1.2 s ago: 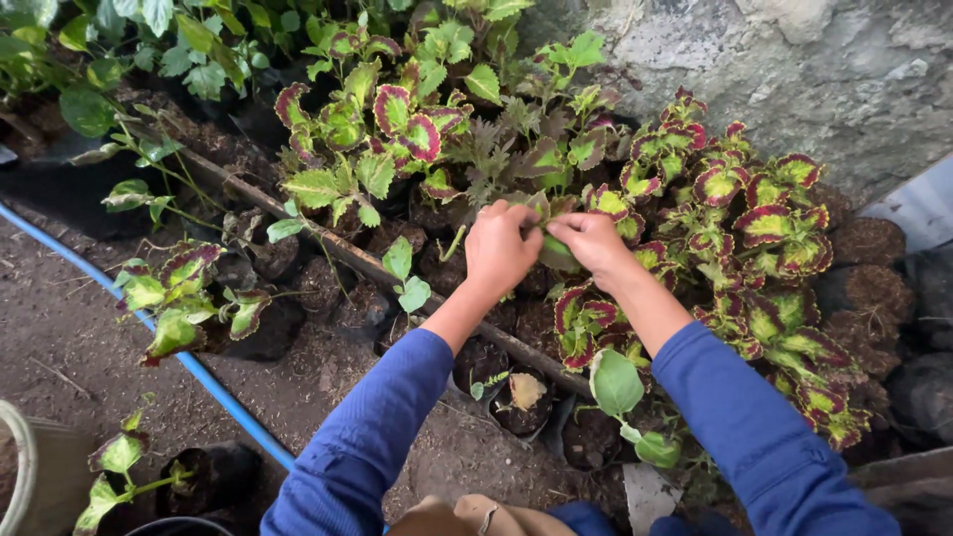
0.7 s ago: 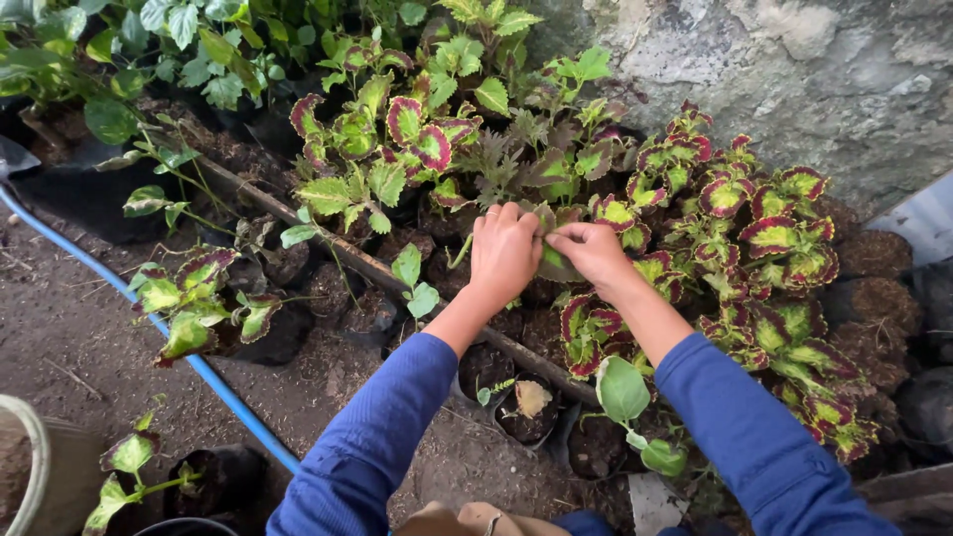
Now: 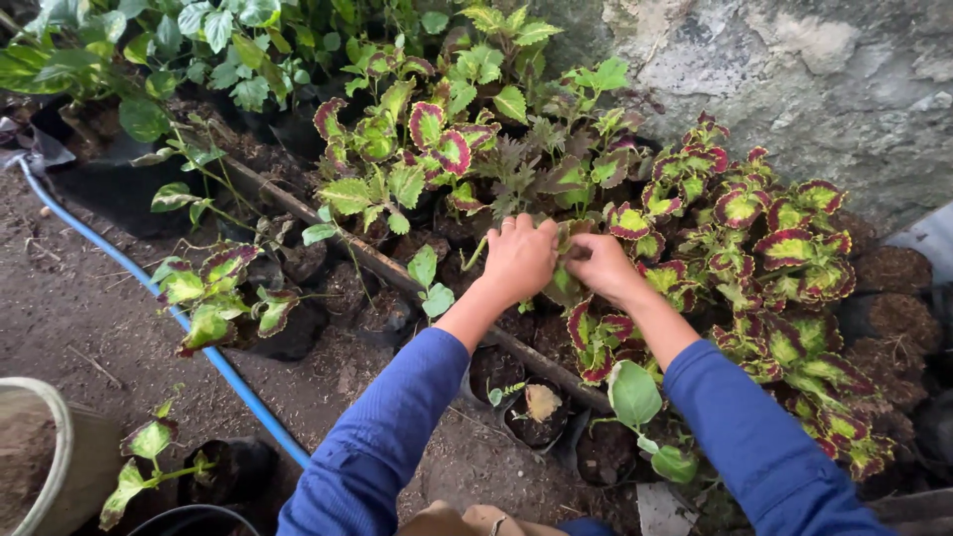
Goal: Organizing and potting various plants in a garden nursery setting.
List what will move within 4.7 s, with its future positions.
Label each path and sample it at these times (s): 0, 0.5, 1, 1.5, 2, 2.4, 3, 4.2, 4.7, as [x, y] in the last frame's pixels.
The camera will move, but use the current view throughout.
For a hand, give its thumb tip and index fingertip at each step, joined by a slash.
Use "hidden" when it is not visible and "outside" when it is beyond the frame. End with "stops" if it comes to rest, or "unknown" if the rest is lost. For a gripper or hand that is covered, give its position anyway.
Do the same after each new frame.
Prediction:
small green and purple coleus in black polybag: [226, 301] [226, 301] [226, 301] [226, 301] [246, 302] [241, 313] [243, 296] stops
left hand: [550, 249]/[547, 237] [563, 241]/[556, 232] [477, 199]/[474, 201] [144, 302]/[145, 305] [228, 341]/[228, 320] [228, 373]/[233, 345] [237, 319]/[231, 314] [231, 307]/[222, 299] [232, 306]/[226, 306]
right hand: [563, 265]/[561, 257] [567, 258]/[560, 251] [568, 231]/[571, 226] [384, 263]/[382, 248] [306, 324]/[313, 320] [293, 332]/[308, 324] [280, 294]/[277, 298] [291, 310]/[285, 317] [288, 330]/[279, 286]

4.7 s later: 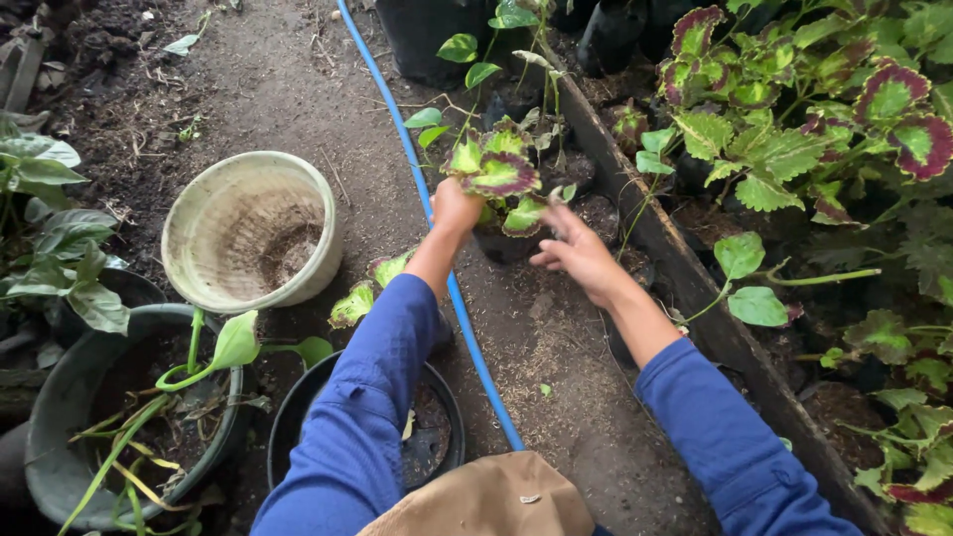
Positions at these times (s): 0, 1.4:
left hand: [486, 183]/[477, 179] [787, 271]/[792, 260]
right hand: [546, 243]/[553, 194] [828, 283]/[898, 229]

